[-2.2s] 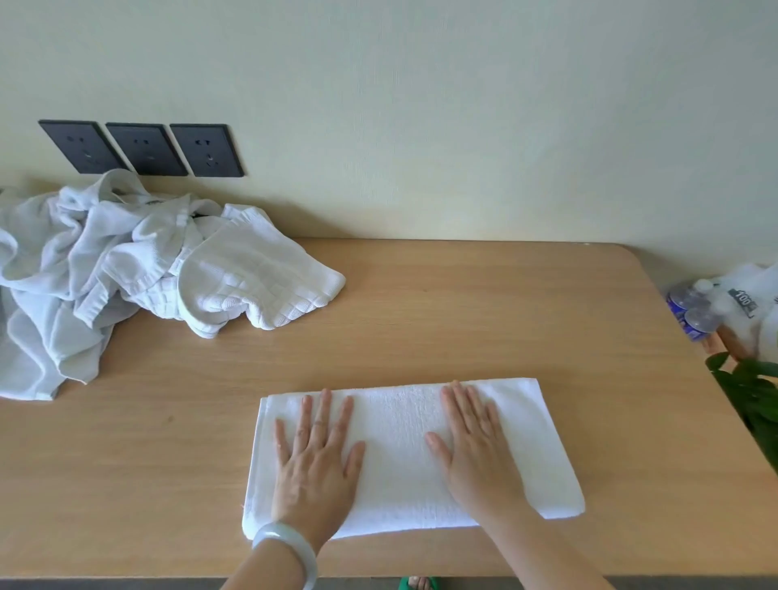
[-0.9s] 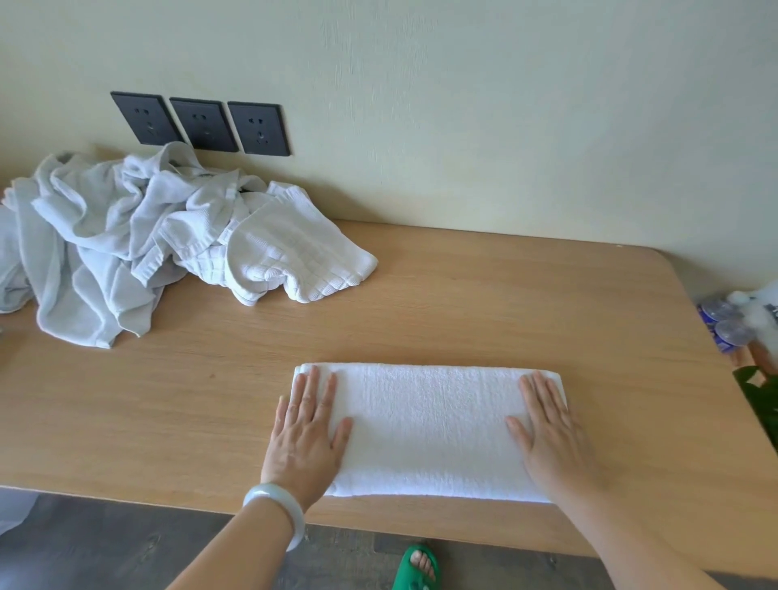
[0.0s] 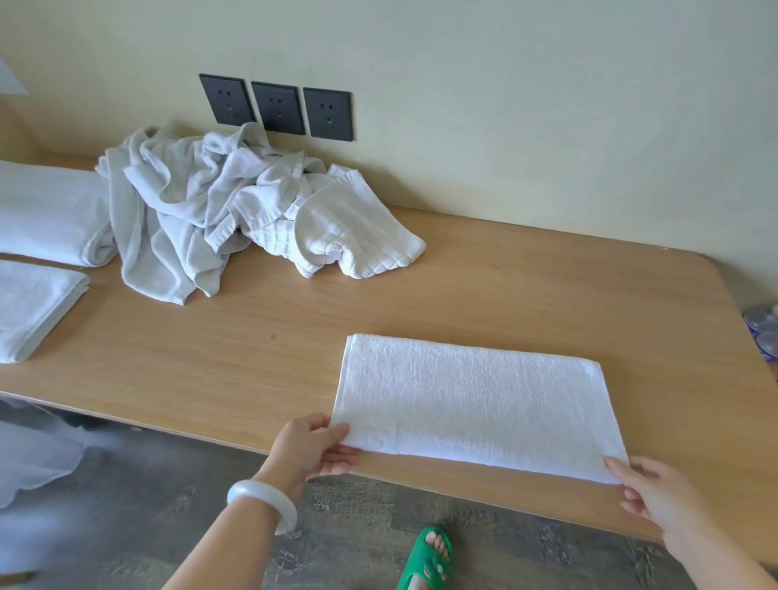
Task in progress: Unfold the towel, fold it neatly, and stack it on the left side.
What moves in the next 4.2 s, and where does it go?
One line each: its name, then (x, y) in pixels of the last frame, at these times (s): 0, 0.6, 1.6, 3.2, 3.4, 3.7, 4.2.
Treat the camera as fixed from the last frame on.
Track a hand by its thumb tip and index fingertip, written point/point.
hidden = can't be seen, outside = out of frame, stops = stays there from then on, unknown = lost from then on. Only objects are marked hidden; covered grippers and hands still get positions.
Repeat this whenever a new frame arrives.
plain white folded towel: (477, 405) (477, 403) (165, 314) outside outside outside outside
left hand: (348, 432)/(347, 432) (368, 353)/(342, 360) outside outside outside outside outside
right hand: (603, 464)/(611, 472) (605, 386)/(601, 408) (275, 226)/(292, 247) (115, 227)/(162, 245) (52, 285)/(56, 298) (30, 297)/(50, 315) (22, 297)/(25, 311)

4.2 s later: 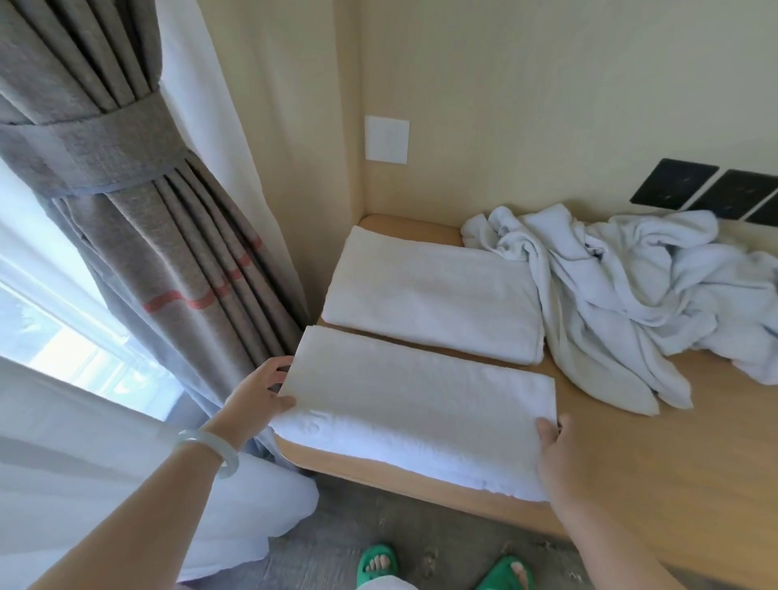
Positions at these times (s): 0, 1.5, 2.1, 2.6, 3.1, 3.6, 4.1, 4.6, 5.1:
white grid-patterned hotel towel: (756, 319) (756, 319) (756, 319) (756, 319) outside outside outside outside outside
left hand: (292, 400)/(294, 362) (398, 402)/(397, 356) (486, 369)/(470, 340) (730, 369)/(707, 332) (715, 376)/(704, 315) (756, 325)/(742, 283) outside outside outside
right hand: (544, 419)/(543, 434) (449, 410)/(466, 382) (604, 376)/(607, 336) outside outside outside outside outside outside

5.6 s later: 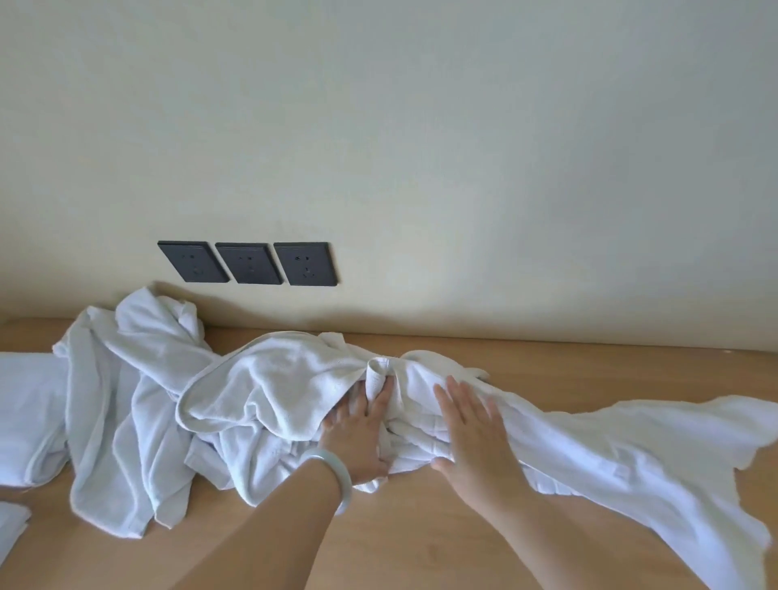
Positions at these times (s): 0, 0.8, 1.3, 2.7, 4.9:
white grid-patterned hotel towel: (547, 448) (551, 463) (567, 465) (558, 508) (559, 438)
crumpled plain white towel: (280, 408) (217, 405) (217, 405) (217, 405) (231, 390)
left hand: (390, 464)/(387, 373) (439, 418)/(379, 374) (427, 437)/(426, 439) (338, 508)/(336, 499) (233, 260)/(222, 251)
right hand: (442, 457)/(442, 387) (543, 511)/(532, 503) (616, 504)/(579, 511) outside (694, 358)/(684, 355)

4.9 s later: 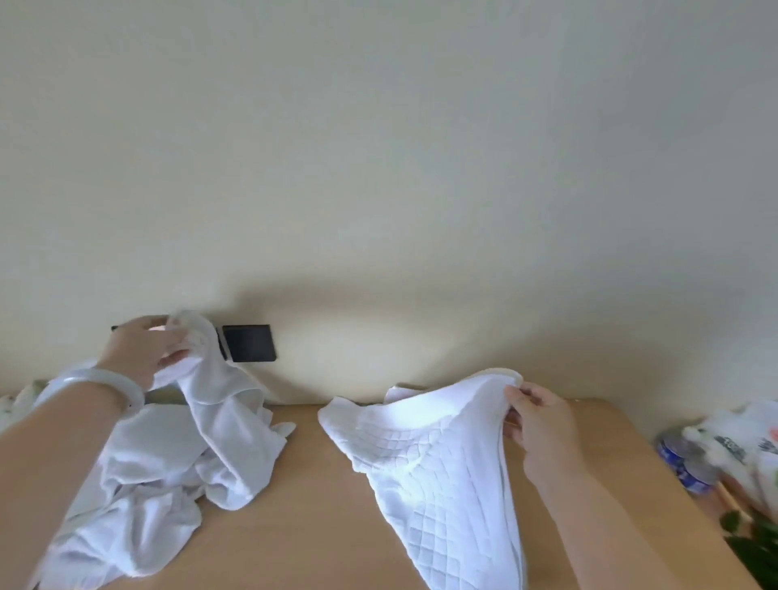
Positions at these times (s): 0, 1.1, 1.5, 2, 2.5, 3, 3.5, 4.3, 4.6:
white grid-patterned hotel towel: (440, 462) (420, 374) (390, 344) (395, 346) (416, 369) (407, 290) (388, 537) (389, 557) (393, 563)
crumpled plain white towel: (182, 444) (155, 457) stops
left hand: (189, 339)/(179, 333) (309, 317)/(325, 322) (270, 179)/(283, 178) (274, 190)/(276, 190) (289, 191)/(288, 192) (275, 163)/(272, 155) outside outside outside
right hand: (506, 392)/(501, 390) (586, 260)/(580, 227) (584, 208)/(595, 205) (608, 206)/(618, 195) (603, 219)/(617, 201) (637, 213)/(651, 192) outside outside outside

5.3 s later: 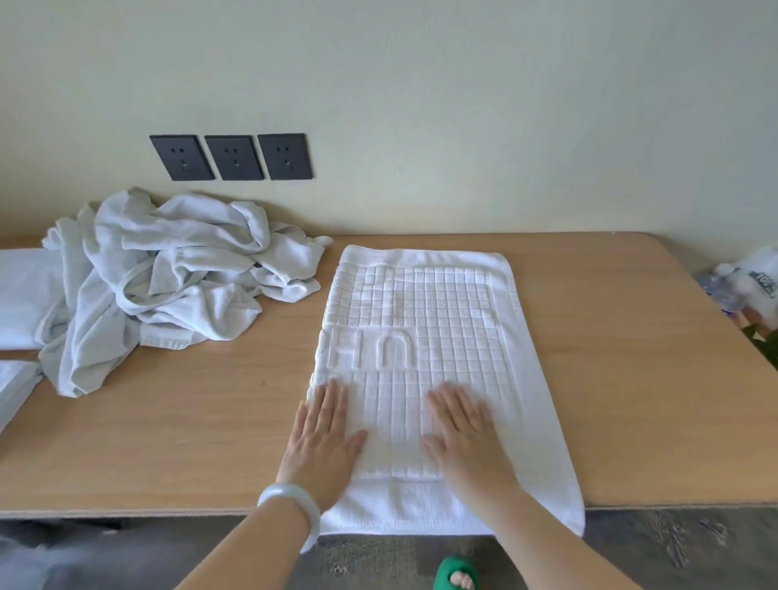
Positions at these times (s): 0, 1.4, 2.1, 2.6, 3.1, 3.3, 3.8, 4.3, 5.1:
white grid-patterned hotel towel: (432, 371) (432, 371) (424, 361) (413, 351) (416, 342) stops
left hand: (361, 424)/(338, 382) (391, 301)/(380, 282) (344, 248)/(334, 261) (340, 247)/(338, 254) (346, 252)/(354, 246) (355, 258)/(352, 251) (347, 261)/(340, 251) (340, 246)/(334, 250) (329, 273)/(321, 288)
right hand: (428, 424)/(435, 384) (422, 296)/(435, 280) (408, 280)/(408, 265) (483, 261)/(494, 260) (484, 257)/(491, 255) (480, 258)/(496, 259) (485, 246)/(490, 253) (495, 239)/(498, 247) (504, 268)/(512, 281)

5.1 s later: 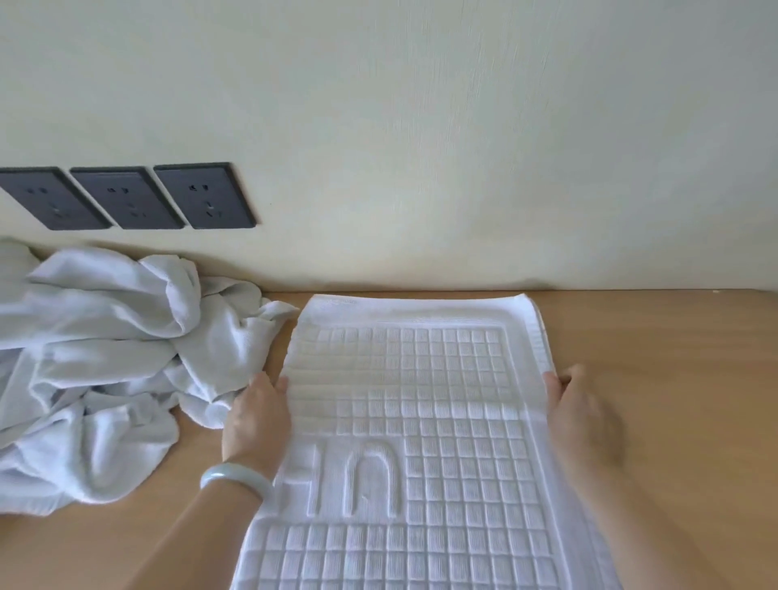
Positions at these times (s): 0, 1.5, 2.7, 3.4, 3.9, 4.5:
white grid-patterned hotel towel: (419, 456) (419, 510) (419, 510) (414, 546) (413, 528) (416, 533)
left hand: (281, 374)/(271, 393) outside/(235, 575) outside outside outside outside
right hand: (555, 371)/(565, 389) outside outside outside outside outside

